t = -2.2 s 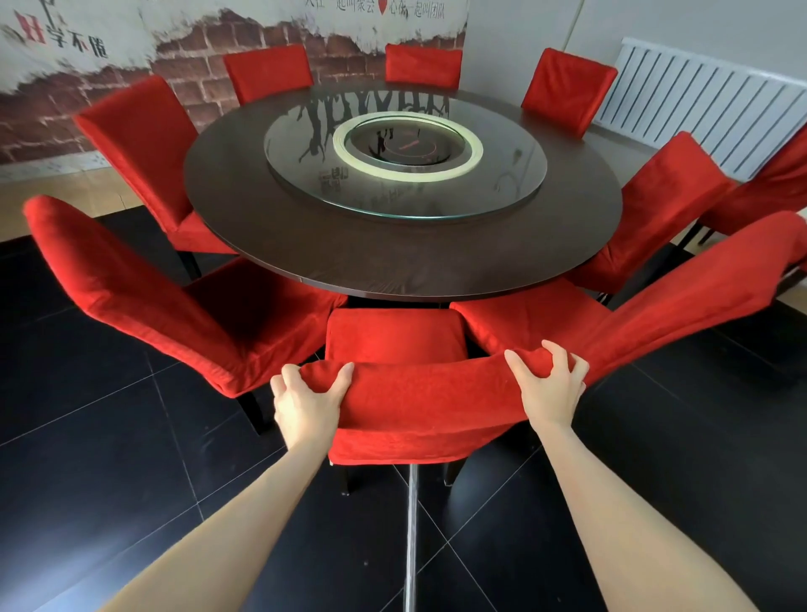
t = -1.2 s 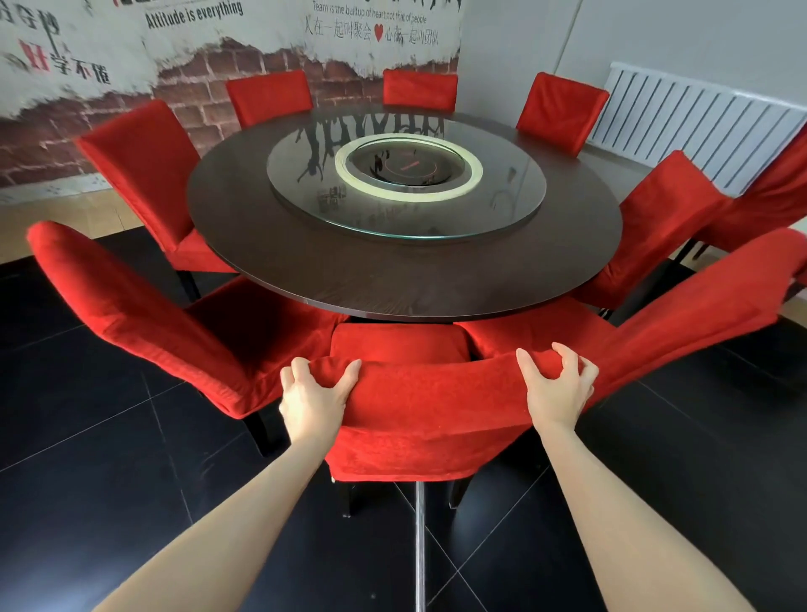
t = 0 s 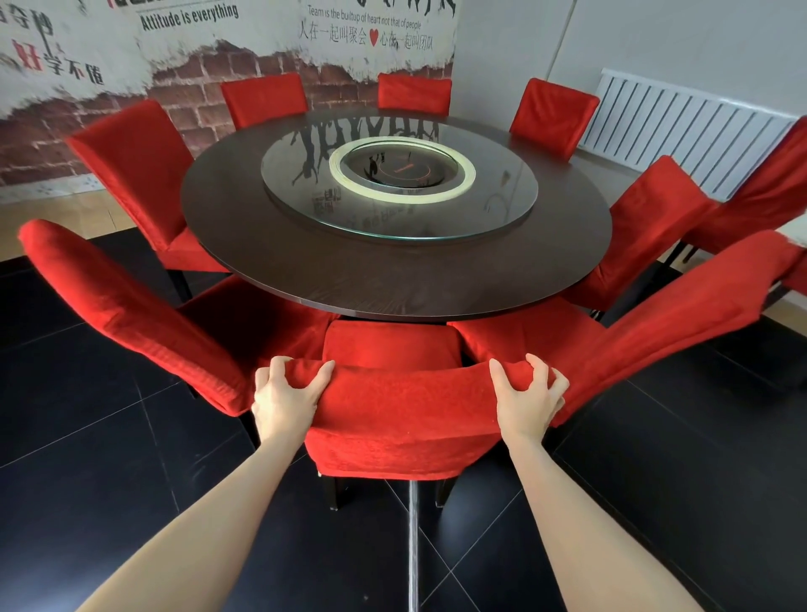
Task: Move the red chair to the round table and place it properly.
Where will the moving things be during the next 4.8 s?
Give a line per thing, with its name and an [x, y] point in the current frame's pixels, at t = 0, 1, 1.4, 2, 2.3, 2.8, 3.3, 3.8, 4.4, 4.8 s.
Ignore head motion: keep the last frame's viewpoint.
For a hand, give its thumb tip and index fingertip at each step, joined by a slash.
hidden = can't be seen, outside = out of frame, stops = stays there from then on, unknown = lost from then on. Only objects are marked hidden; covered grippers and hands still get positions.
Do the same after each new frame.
red covered chair: [403, 409] [399, 406] [401, 407] [400, 408] [402, 410] [401, 410] [403, 414] [676, 346] stops
left hand: [330, 358]/[297, 361] [325, 357]/[291, 357] [325, 358]/[285, 362] [326, 356]/[288, 361] [324, 359]/[282, 365] [326, 357]/[283, 365] [334, 338]/[294, 338] [519, 296]/[473, 290] [760, 283]/[703, 276] [769, 258]/[719, 257]
right hand: [494, 359]/[523, 354] [489, 359]/[519, 354] [488, 360]/[521, 355] [487, 360]/[522, 354] [486, 361]/[518, 355] [487, 360]/[518, 353] [501, 353]/[533, 346] [669, 302]/[683, 298] outside outside

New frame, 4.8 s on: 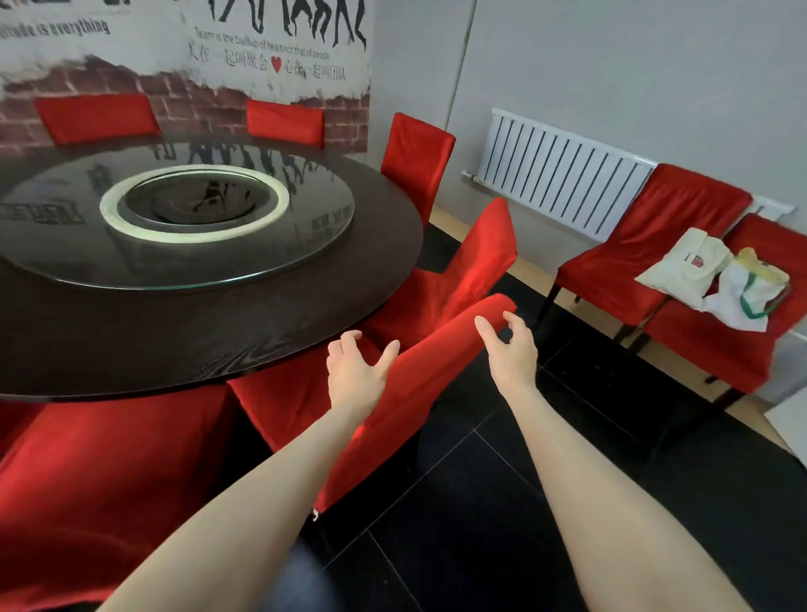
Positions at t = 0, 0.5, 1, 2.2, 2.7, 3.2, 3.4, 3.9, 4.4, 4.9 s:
left hand: [392, 340]/[359, 334] [394, 335]/[351, 343] [392, 363]/[339, 385] [384, 364]/[362, 388] [382, 366]/[362, 388] [389, 370]/[370, 395] [388, 370]/[368, 396] [392, 359]/[375, 380] [391, 357]/[376, 378] [379, 362]/[377, 380]
right hand: [478, 316]/[502, 309] [494, 296]/[504, 286] [481, 295]/[486, 283] [481, 298]/[482, 299] [487, 300]/[487, 302] [489, 298]/[488, 300] [489, 297]/[488, 299] [489, 282]/[485, 287] stops

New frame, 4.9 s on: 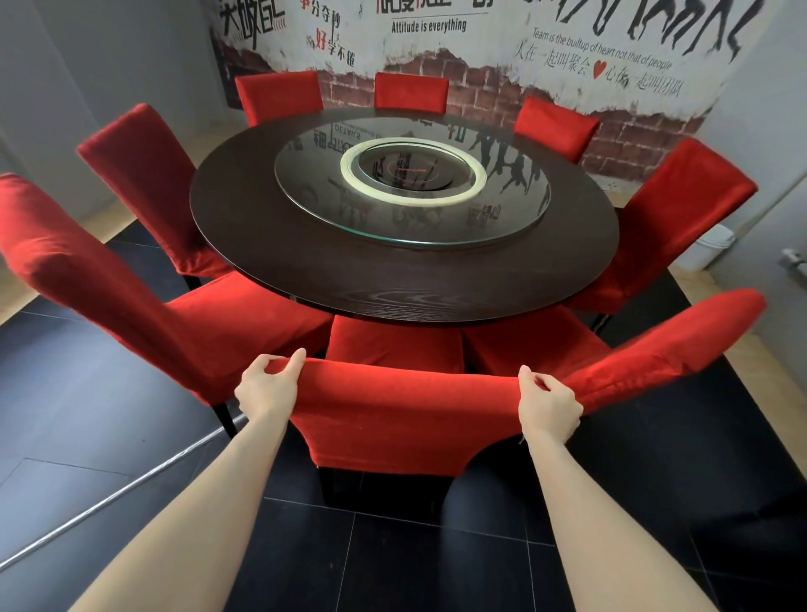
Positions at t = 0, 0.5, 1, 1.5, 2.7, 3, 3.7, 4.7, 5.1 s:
red covered chair: [401, 411] [402, 411] [402, 410] [410, 414] [451, 415] stops
left hand: [298, 344]/[289, 359] [298, 344]/[289, 359] [300, 346]/[291, 361] [332, 345]/[298, 345] [755, 246]/[711, 237] [738, 236]/[696, 232] [723, 302]/[683, 306] [673, 337]/[630, 349] [664, 337]/[632, 348]
right hand: [529, 364]/[529, 371] [530, 364]/[527, 372] [530, 364]/[528, 373] [547, 365]/[554, 368] outside outside [796, 264]/[779, 261] [731, 293]/[720, 288] [721, 298]/[713, 294]

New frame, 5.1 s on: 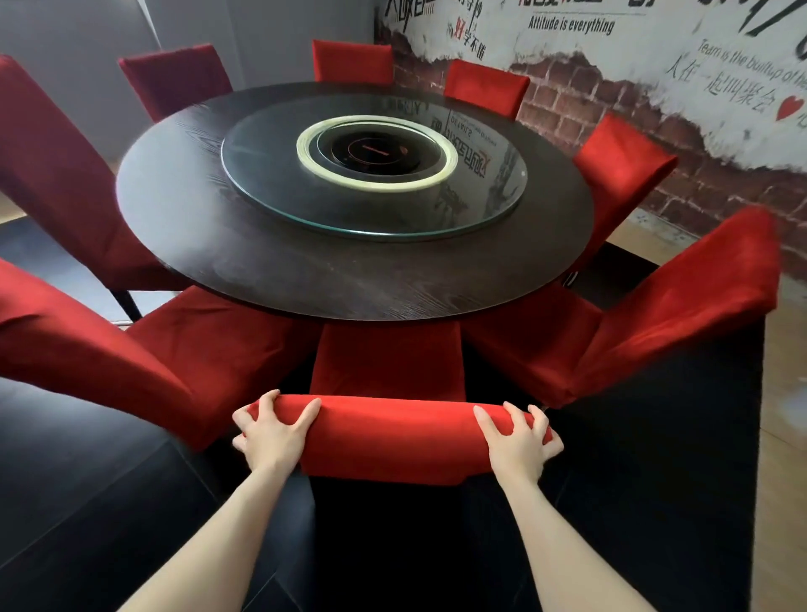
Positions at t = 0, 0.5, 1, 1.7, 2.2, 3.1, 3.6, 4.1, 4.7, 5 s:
red covered chair: [393, 435] [407, 436] [410, 438] [416, 438] [411, 439] [416, 440] [409, 438] [413, 439] [362, 432] [362, 432]
left hand: [317, 399]/[280, 391] [330, 402]/[293, 397] [341, 411]/[298, 403] [354, 416]/[312, 412] [353, 416]/[311, 412] [366, 425]/[324, 422] [364, 419]/[323, 417] [369, 414]/[320, 412] [565, 317]/[516, 304] [712, 269]/[654, 256]
right hand: [479, 407]/[504, 402] [491, 402]/[511, 401] [501, 405]/[520, 401] [512, 403]/[528, 399] [512, 404]/[528, 398] [524, 403]/[537, 397] [522, 400]/[534, 395] [535, 397]/[554, 386] [710, 320]/[714, 319] outside

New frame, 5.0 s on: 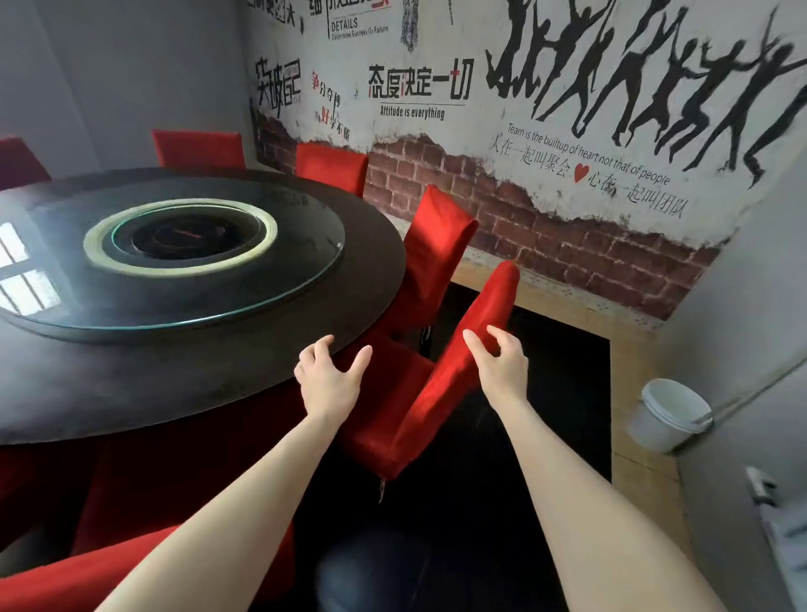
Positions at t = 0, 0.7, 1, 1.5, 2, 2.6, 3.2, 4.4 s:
left hand: [365, 344]/[330, 334] [523, 272]/[488, 265] [528, 245]/[496, 244] [487, 265]/[457, 271] [478, 321]/[457, 343] [469, 322]/[466, 342] [468, 326]/[468, 345] [476, 320]/[479, 338]
right hand: [468, 328]/[486, 324] [580, 265]/[584, 264] [579, 237]/[578, 237] [537, 233]/[529, 234] [511, 254]/[501, 252] [497, 266]/[491, 264] stops

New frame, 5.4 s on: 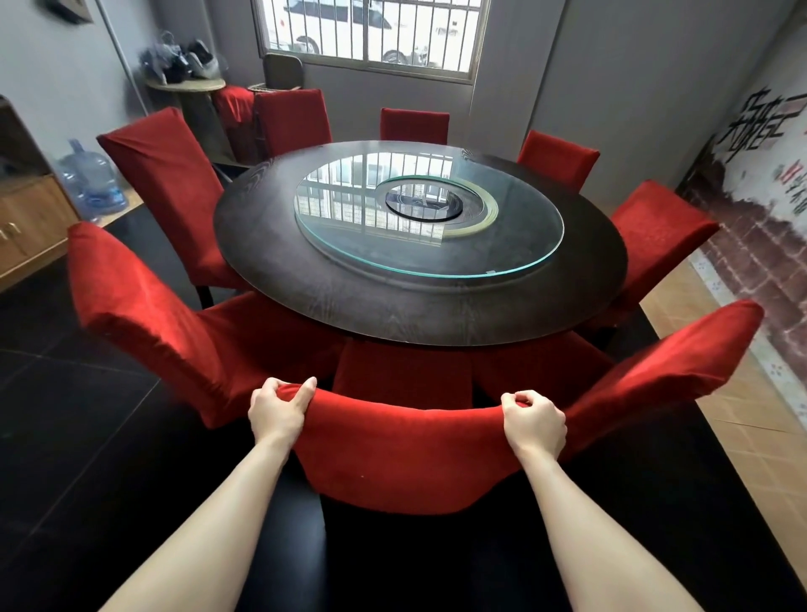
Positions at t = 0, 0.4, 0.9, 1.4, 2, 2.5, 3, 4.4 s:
left hand: [314, 376]/[296, 391] [314, 376]/[297, 392] [320, 374]/[304, 391] [322, 372]/[305, 388] [324, 372]/[305, 388] [322, 378]/[299, 390] [334, 362]/[310, 364] outside/[798, 333]
right hand: [509, 394]/[510, 393] [510, 392]/[516, 390] [514, 385]/[519, 384] [514, 381]/[519, 382] [511, 382]/[521, 383] [506, 384]/[523, 386] [513, 382]/[535, 385] outside

